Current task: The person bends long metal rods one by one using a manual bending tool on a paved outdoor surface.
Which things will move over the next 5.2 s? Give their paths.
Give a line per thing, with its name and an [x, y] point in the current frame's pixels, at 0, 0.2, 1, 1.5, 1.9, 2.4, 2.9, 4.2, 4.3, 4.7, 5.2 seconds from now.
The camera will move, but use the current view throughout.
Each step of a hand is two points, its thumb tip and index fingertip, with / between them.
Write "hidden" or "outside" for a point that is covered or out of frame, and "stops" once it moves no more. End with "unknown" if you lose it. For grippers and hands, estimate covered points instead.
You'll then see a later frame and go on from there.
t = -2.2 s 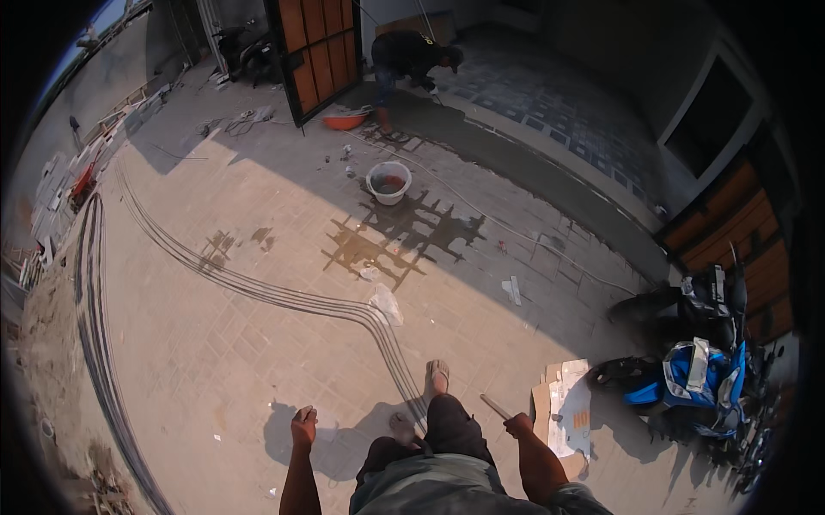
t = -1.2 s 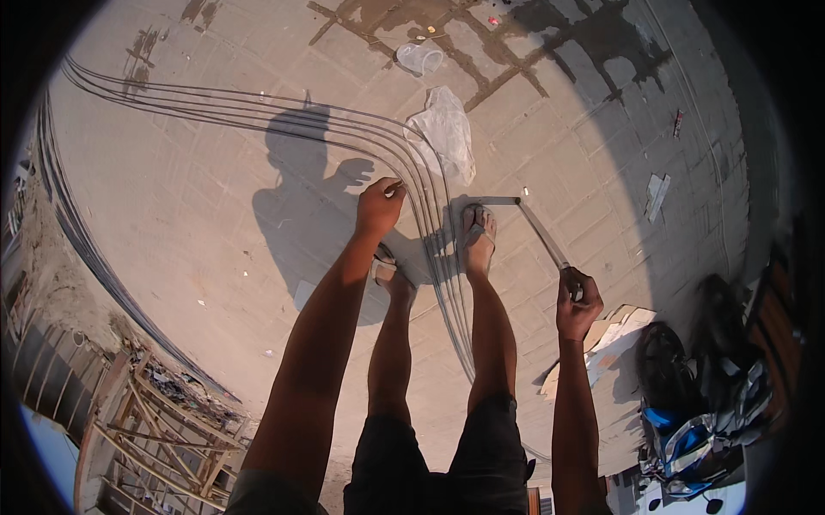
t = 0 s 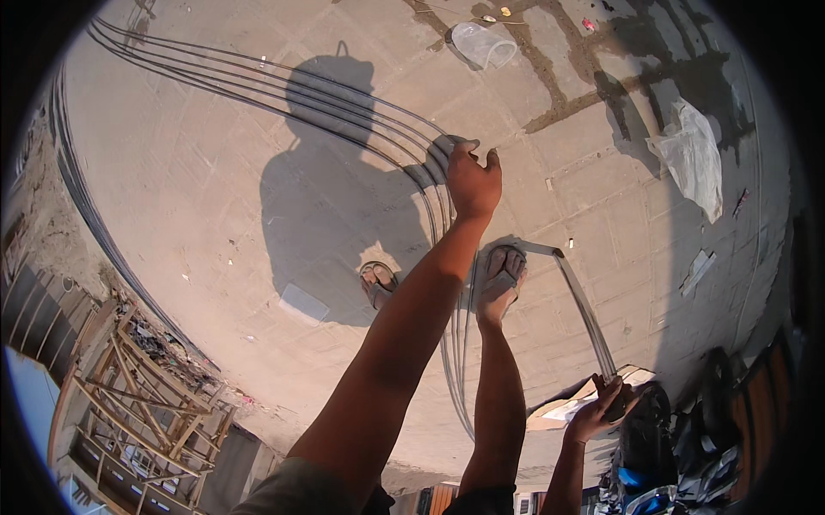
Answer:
metal rebar bending tool: [590, 322] [598, 333] [601, 320] [596, 321] [599, 319] [597, 321] [588, 304] [427, 396] [430, 413] [347, 423] [274, 403]
long metal rod: [456, 142] [487, 163] [412, 220] [374, 266] [357, 283] [341, 307] [334, 307] [264, 342] [264, 339] [265, 330] [253, 326]
clear plastic bag: [691, 154] [664, 154] [646, 153] stops
cigarette: hidden hidden hidden hidden hidden hidden [328, 299] hidden hidden hidden [239, 332]
left hand: [494, 151]/[477, 145] [487, 155]/[470, 165] [426, 216]/[417, 234] [384, 274]/[374, 298] [358, 291]/[352, 309] [333, 320]/[332, 324] [330, 316]/[330, 324] [248, 357]/[253, 355] [249, 352]/[257, 352] [252, 340]/[259, 343] [242, 340]/[249, 341]
right hand: [620, 381]/[616, 386] [612, 390]/[608, 396] [613, 349]/[613, 362] [603, 344]/[604, 354] [606, 335]/[606, 349] [610, 337]/[608, 349] [610, 313]/[611, 314] [431, 425]/[445, 420] [429, 434]/[443, 427] [345, 446]/[354, 437] [279, 432]/[287, 411]

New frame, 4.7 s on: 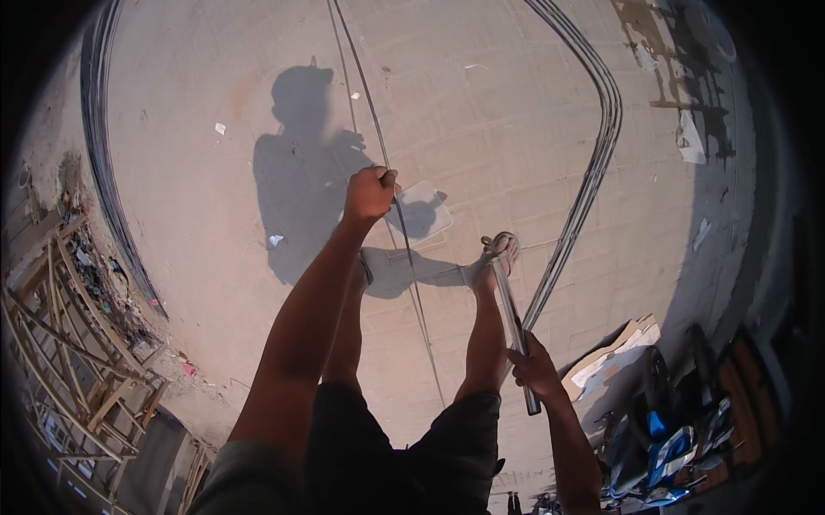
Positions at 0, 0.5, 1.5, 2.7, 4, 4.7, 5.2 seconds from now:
metal rebar bending tool: [511, 315] [402, 284] [402, 247] [391, 232] [395, 214] [395, 201] [391, 200]
long metal rod: [391, 180] [323, 190] [366, 178] [366, 165] [362, 156] [366, 138] [359, 139]
left hand: [393, 174]/[394, 186] [345, 185]/[348, 195] [383, 173]/[383, 178] [377, 159]/[372, 166] [378, 146]/[375, 149] [378, 132]/[377, 134] [370, 132]/[368, 130]
right hand: [508, 352]/[513, 340] [407, 337]/[429, 295] [402, 306]/[421, 278] [384, 289]/[393, 297] [395, 266]/[405, 274] [400, 260]/[405, 258] [393, 252]/[405, 262]

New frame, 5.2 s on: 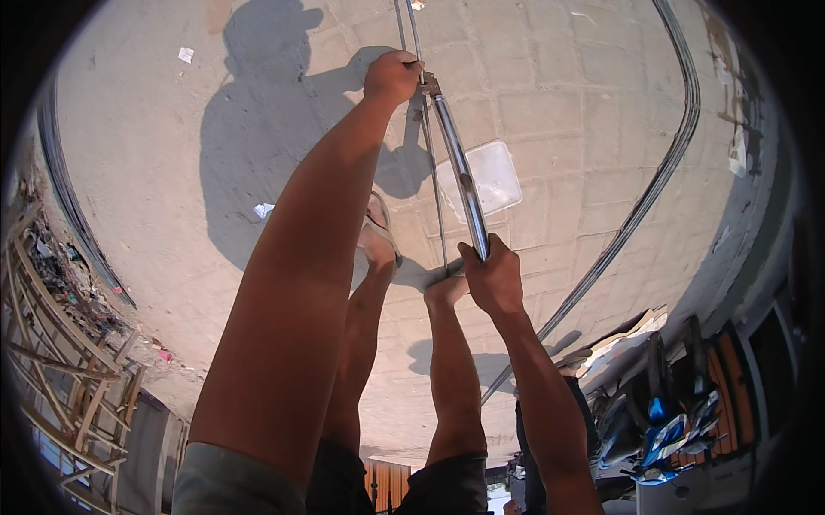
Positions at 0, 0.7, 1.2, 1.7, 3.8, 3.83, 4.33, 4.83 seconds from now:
metal rebar bending tool: [462, 167] [475, 157] [461, 136] [459, 136] [453, 83] [454, 84] [541, 170] [586, 248]
long metal rod: [420, 68] [425, 48] [405, 45] [409, 41] [411, 33] stops
cigarette: hidden hidden hidden hidden hidden hidden [342, 258] [436, 109]
left hand: [424, 63]/[415, 61] [432, 43]/[426, 45] [414, 46]/[407, 49] [416, 33]/[410, 36] [460, 79]/[473, 101] [464, 92]/[477, 111] [360, 258]/[359, 254] [437, 107]/[427, 100]
right hand: [464, 246]/[479, 261] [483, 245]/[495, 258] [475, 216]/[493, 232] [468, 216]/[484, 228] [473, 166]/[495, 164] [490, 155]/[511, 151] [533, 269]/[531, 289] [557, 302]/[552, 314]

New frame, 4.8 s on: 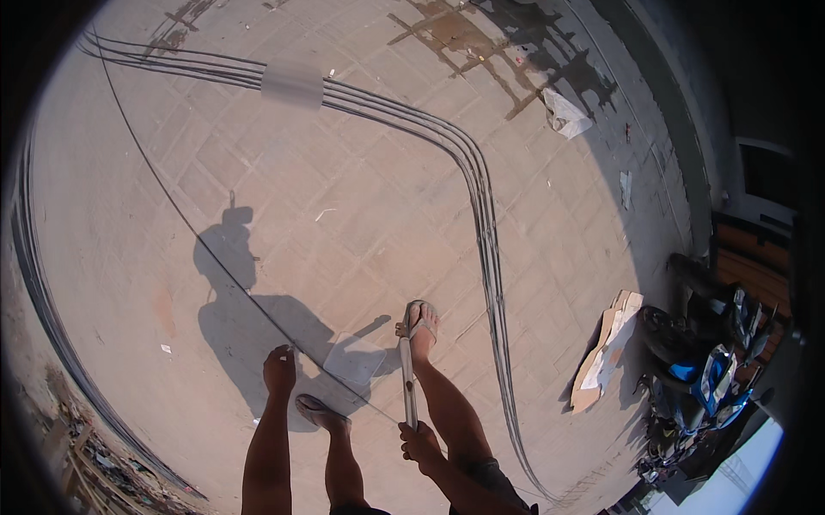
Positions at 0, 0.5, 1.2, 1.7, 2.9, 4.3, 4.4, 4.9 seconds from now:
metal rebar bending tool: [407, 377] [431, 324] [431, 332] [367, 422] [410, 438] [374, 385] [371, 382] [379, 367]
long metal rod: [452, 154] [447, 154] [464, 163] [282, 405] [299, 352] [316, 321] [311, 321] [305, 307]
left hand: [286, 351]/[282, 347] [447, 177]/[452, 157] [480, 173]/[468, 168] [298, 405]/[290, 417] [308, 355]/[300, 364] [321, 322]/[312, 326] [320, 320]/[311, 324] [307, 312]/[311, 315]
right hand: [395, 423]/[401, 429] [420, 383]/[422, 389] [420, 386]/[422, 392] [364, 452]/[375, 451] [426, 488]/[432, 491] [404, 431]/[417, 431] [402, 425]/[415, 424] [414, 415]/[427, 415]

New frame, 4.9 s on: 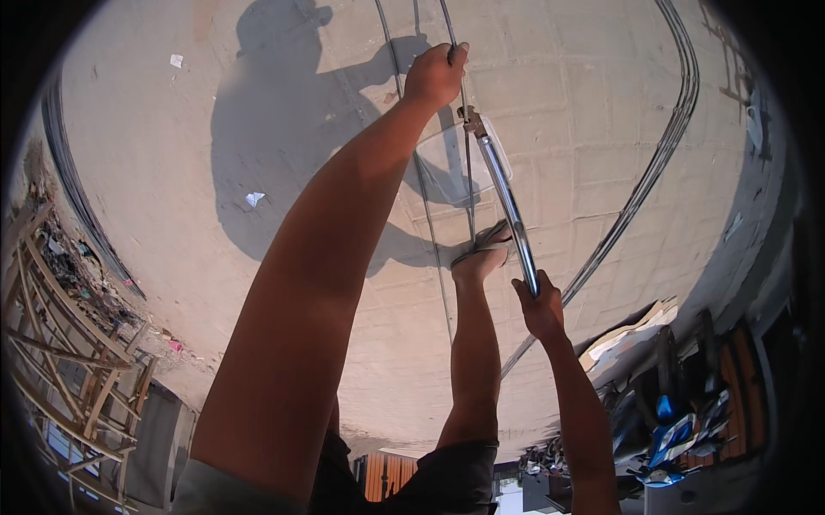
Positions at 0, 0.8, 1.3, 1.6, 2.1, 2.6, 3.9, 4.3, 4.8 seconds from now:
metal rebar bending tool: [504, 193] [524, 185] [508, 163] [515, 172] [528, 140] [486, 145] [511, 110] [507, 112] [492, 122]
long metal rod: [458, 59] [473, 62] [465, 56] [462, 52] [469, 52] [455, 55] [458, 40] [453, 38] [447, 37]
left hand: [475, 60]/[461, 73] [481, 54]/[470, 69] [479, 51]/[467, 56] [476, 54]/[463, 52] [482, 54]/[472, 52] [467, 56]/[457, 54] [465, 38]/[457, 38] [460, 39]/[453, 40] [481, 86]/[491, 114]
right hand: [516, 284]/[529, 291] [530, 285]/[543, 294] [521, 248]/[533, 251] [525, 243]/[527, 247] [546, 220]/[554, 215] [490, 230]/[510, 213] [531, 187]/[541, 173] [526, 188]/[538, 173] [496, 200]/[517, 174]

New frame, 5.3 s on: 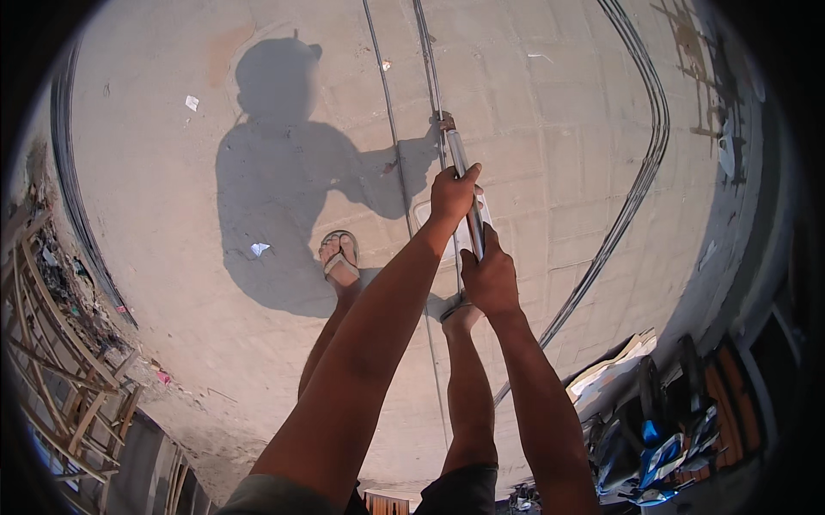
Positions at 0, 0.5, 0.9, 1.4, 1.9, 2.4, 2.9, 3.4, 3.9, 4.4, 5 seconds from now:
metal rebar bending tool: [465, 187] [461, 173] [458, 173] [430, 173] [390, 207] [526, 286] [619, 198] [616, 223] [525, 246] [372, 368] [458, 427]
long metal rod: [654, 131] [654, 131] [654, 131] [654, 131] [654, 131] [654, 131] [651, 105] [665, 112] [734, 144] [397, 191] [406, 180]
cigarette: hidden hidden hidden [375, 290] [285, 283] [410, 157] hidden hidden hidden hidden hidden
left hand: [478, 166]/[470, 181] [475, 157]/[468, 170] [465, 157]/[461, 175] [375, 287]/[376, 287] [296, 286]/[295, 281] [406, 163]/[399, 154] [632, 113]/[643, 99] [659, 114]/[657, 103] [740, 168]/[736, 155] [430, 200]/[408, 199] [437, 190]/[402, 198]
right hand: [464, 254]/[484, 226] [466, 241]/[484, 213] [456, 244]/[474, 216] [422, 244]/[452, 204] [396, 292]/[429, 244] [510, 334]/[510, 336] [630, 249]/[616, 258] [612, 257]/[607, 263] [504, 288]/[507, 296] [378, 427]/[397, 413] [422, 496]/[427, 492]

